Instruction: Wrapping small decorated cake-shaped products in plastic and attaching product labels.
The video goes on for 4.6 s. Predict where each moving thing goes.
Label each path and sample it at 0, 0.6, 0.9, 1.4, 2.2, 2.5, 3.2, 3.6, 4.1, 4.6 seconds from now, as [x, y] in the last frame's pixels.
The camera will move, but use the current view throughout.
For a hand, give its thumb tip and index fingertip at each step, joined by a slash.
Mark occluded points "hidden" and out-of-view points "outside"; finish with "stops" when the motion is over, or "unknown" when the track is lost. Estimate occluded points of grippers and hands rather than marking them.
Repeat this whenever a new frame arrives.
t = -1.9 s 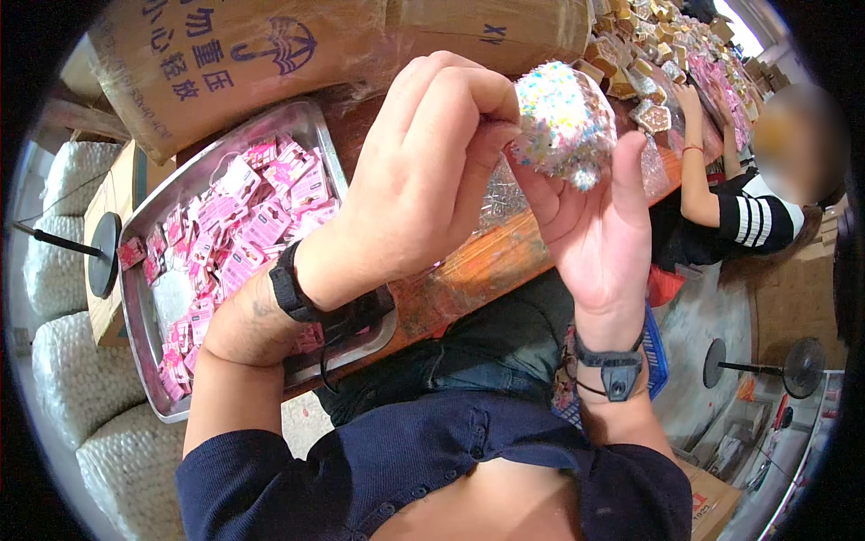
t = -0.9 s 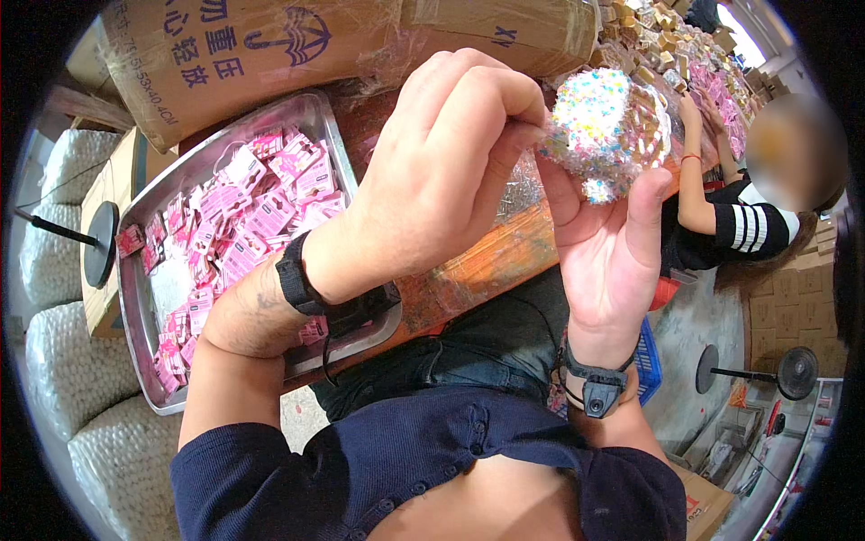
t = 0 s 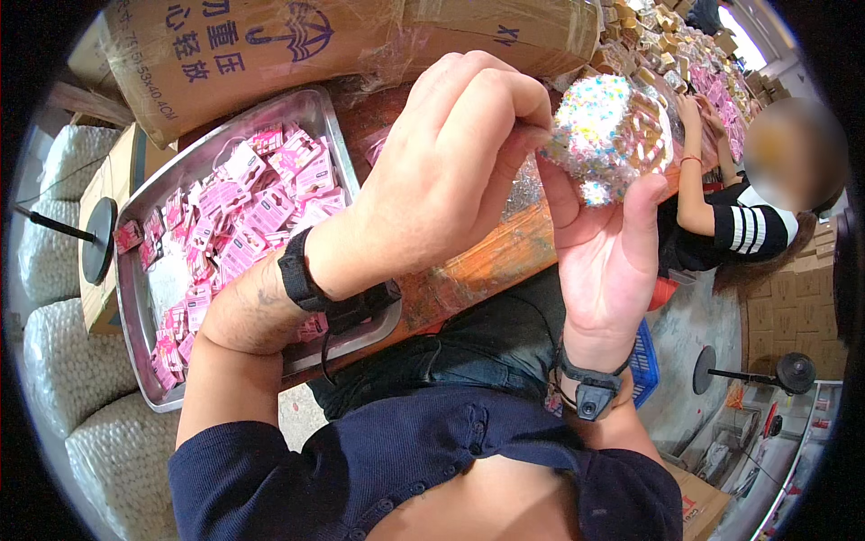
gingerbread house ornament with sprinkles: [611, 135] [606, 144] [606, 146] [607, 291] hidden hidden hidden hidden hidden hidden
pink product tag: hidden hidden hidden hidden [469, 175] [476, 181] [469, 123] [488, 149] [510, 166] [522, 158]
left hand: [513, 122]/[532, 116] [523, 139]/[546, 116] [531, 167]/[562, 103] [451, 175]/[432, 163] [470, 153]/[473, 139] [485, 155]/[478, 143] [474, 98]/[466, 104] [502, 120]/[496, 124] [531, 173]/[529, 155] [532, 138]/[521, 139]
right hand: [672, 186]/[631, 105] [655, 181]/[616, 119] [599, 166]/[632, 127] [608, 283]/[626, 240] [517, 174]/[524, 169] [508, 181]/[514, 175] [513, 165]/[515, 135] [526, 168]/[540, 123] [550, 174]/[561, 141] [565, 166]/[563, 148]

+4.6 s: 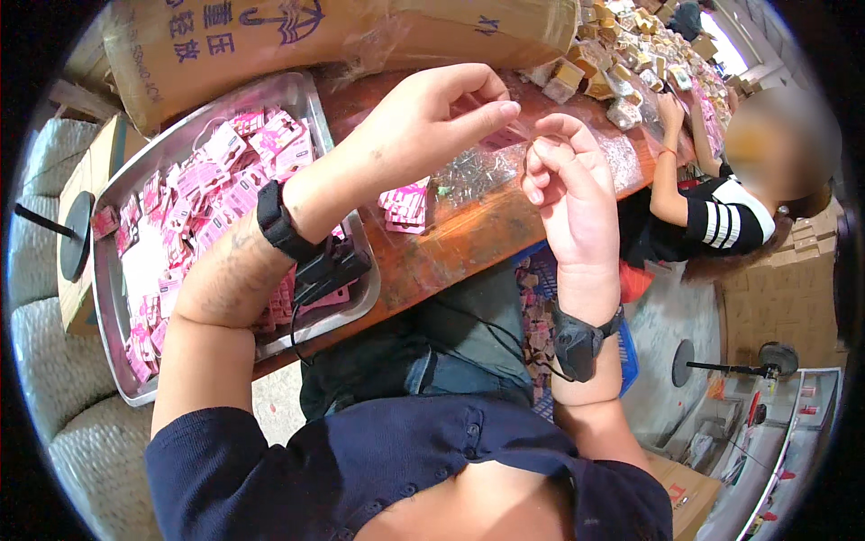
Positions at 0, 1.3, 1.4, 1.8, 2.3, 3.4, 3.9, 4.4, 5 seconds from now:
pink product tag: [501, 134] [492, 151] [495, 150] [501, 140] [502, 154] [485, 175] [493, 175] [489, 193] [483, 202]
left hand: [512, 113]/[500, 117] [512, 130]/[496, 130] [513, 130]/[497, 130] [505, 124]/[492, 121] [509, 129]/[498, 123] [523, 137]/[520, 144] [523, 150]/[515, 152] [525, 173]/[518, 169] [524, 159]/[516, 173]
right hand: [544, 142]/[542, 126] [518, 159]/[528, 134] [518, 163]/[531, 136] [517, 178]/[527, 133] [506, 182]/[523, 131] [508, 178]/[534, 123] [532, 161]/[538, 153] [541, 184]/[531, 149] [529, 169]/[542, 164]

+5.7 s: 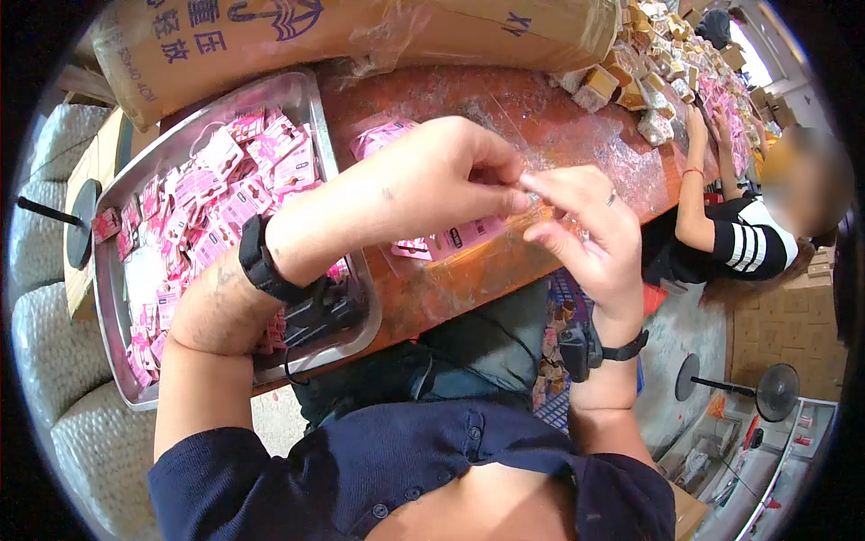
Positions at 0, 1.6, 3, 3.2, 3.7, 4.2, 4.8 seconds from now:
gingerbread house ornament with sprinkles: hidden hidden [635, 175] [629, 174] [629, 173] [624, 173] [614, 173]
pink product tag: [466, 235] [498, 191] [513, 189] [511, 185] hidden hidden hidden
left hand: [520, 205]/[499, 200] [538, 132]/[526, 146] [559, 188]/[558, 167] [557, 184]/[560, 164] [554, 191]/[565, 169] [553, 190]/[569, 164] [539, 192]/[556, 171]
right hand: [532, 230]/[535, 181] [587, 70]/[622, 58] [703, 232]/[643, 131] [700, 228]/[640, 132] [697, 227]/[637, 132] [695, 221]/[628, 132] [687, 217]/[620, 133]

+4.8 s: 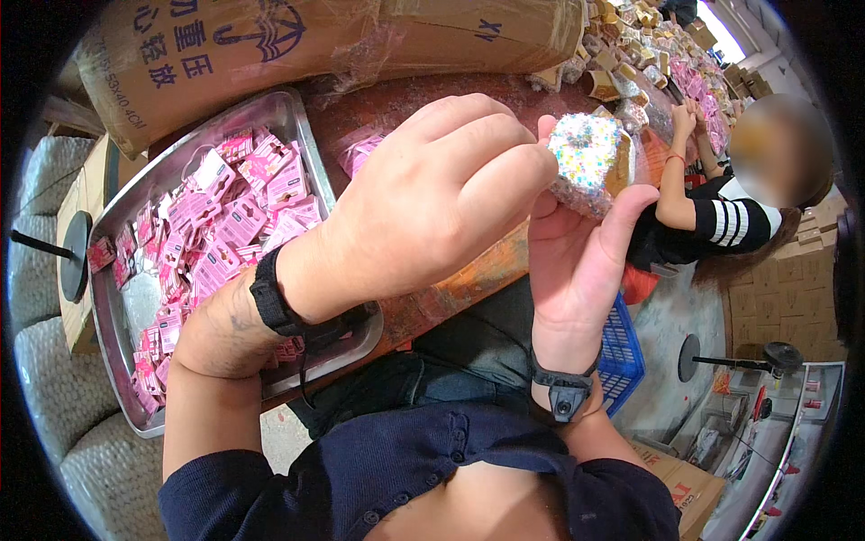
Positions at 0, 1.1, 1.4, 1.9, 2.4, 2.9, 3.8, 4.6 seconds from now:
gingerbread house ornament with sprinkles: [591, 162] [640, 168] [594, 291] hidden hidden hidden hidden hidden
pink product tag: hidden hidden hidden hidden [428, 107] [448, 83] [451, 169] [457, 151]
left hand: [521, 187]/[534, 165] [525, 179]/[503, 120] [408, 165]/[384, 137] [406, 171]/[385, 132] [426, 131]/[418, 80] [444, 113]/[434, 82] [464, 114]/[475, 66] [469, 107]/[464, 70]
right hand: [664, 195]/[593, 124] [651, 182]/[659, 152] [630, 241]/[656, 205] [504, 190]/[510, 182] [526, 163]/[529, 150] [506, 178]/[507, 171] [543, 148]/[536, 151] [563, 128]/[563, 121]

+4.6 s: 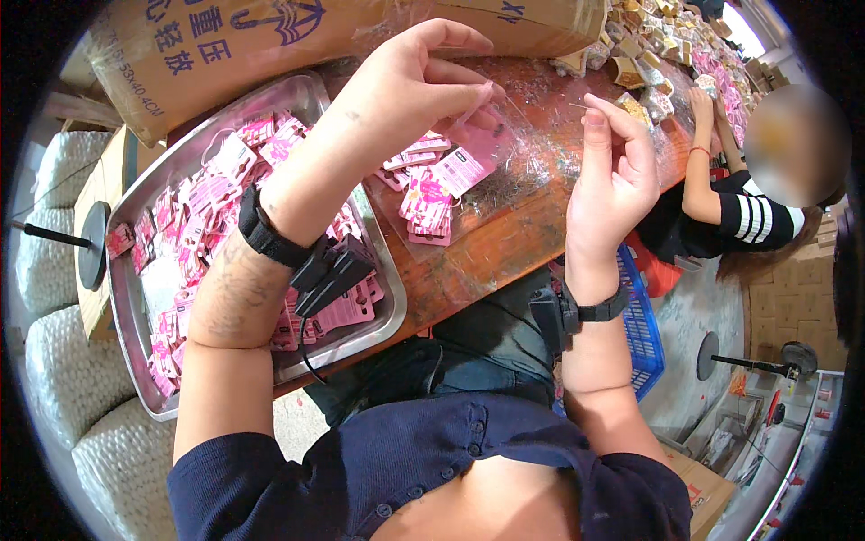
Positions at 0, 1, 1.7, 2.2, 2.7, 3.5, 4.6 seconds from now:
gingerbread house ornament with sprinkles: [632, 110] [632, 110] [632, 110] [632, 110] [616, 118] [593, 149] [611, 163]
pink product tag: [481, 133] [515, 148] [481, 204] [501, 204] [482, 181] hidden hidden
left hand: [493, 88]/[487, 52] [523, 110]/[523, 101] [535, 164]/[531, 169] [548, 152]/[544, 161] [539, 139]/[534, 133] [544, 116]/[540, 98] [535, 137]/[562, 133]
right hand: [588, 111]/[587, 104] [546, 128]/[553, 136] [551, 140]/[551, 138] [561, 143]/[570, 131] [609, 131]/[636, 110] [660, 176]/[562, 130] [682, 204]/[569, 151]

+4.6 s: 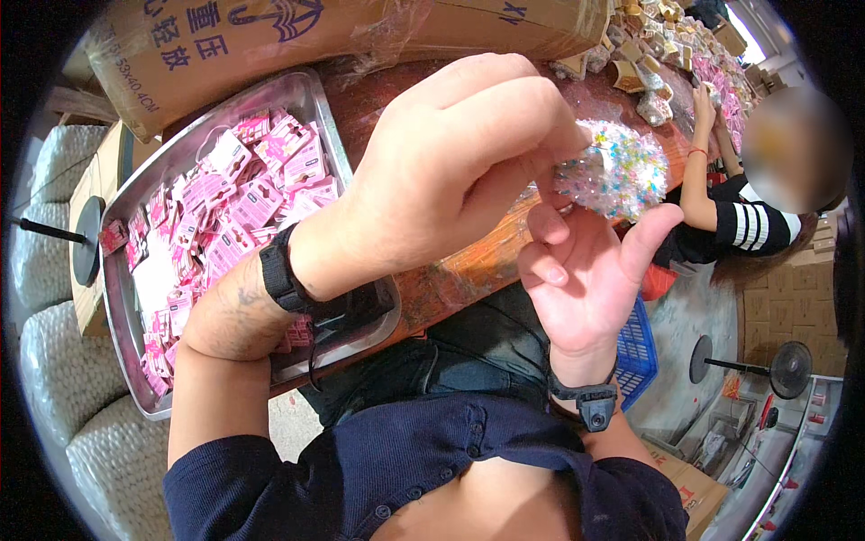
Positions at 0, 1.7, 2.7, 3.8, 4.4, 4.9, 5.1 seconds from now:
gingerbread house ornament with sprinkles: [612, 169] [629, 177] hidden hidden hidden hidden hidden
pink product tag: [465, 170] [465, 170] [465, 170] [462, 187] [461, 170] [518, 194] [519, 196]
left hand: [537, 142]/[565, 139] [549, 182]/[566, 156] [421, 204]/[432, 172] [421, 201]/[425, 193] [497, 143]/[480, 148] [529, 182]/[537, 143] [539, 156]/[535, 153]
right hand: [682, 212]/[570, 156] [628, 198]/[620, 154] [555, 197]/[567, 168] [497, 183]/[491, 179] [487, 178]/[485, 172] [548, 163]/[528, 150] [544, 154]/[524, 131]

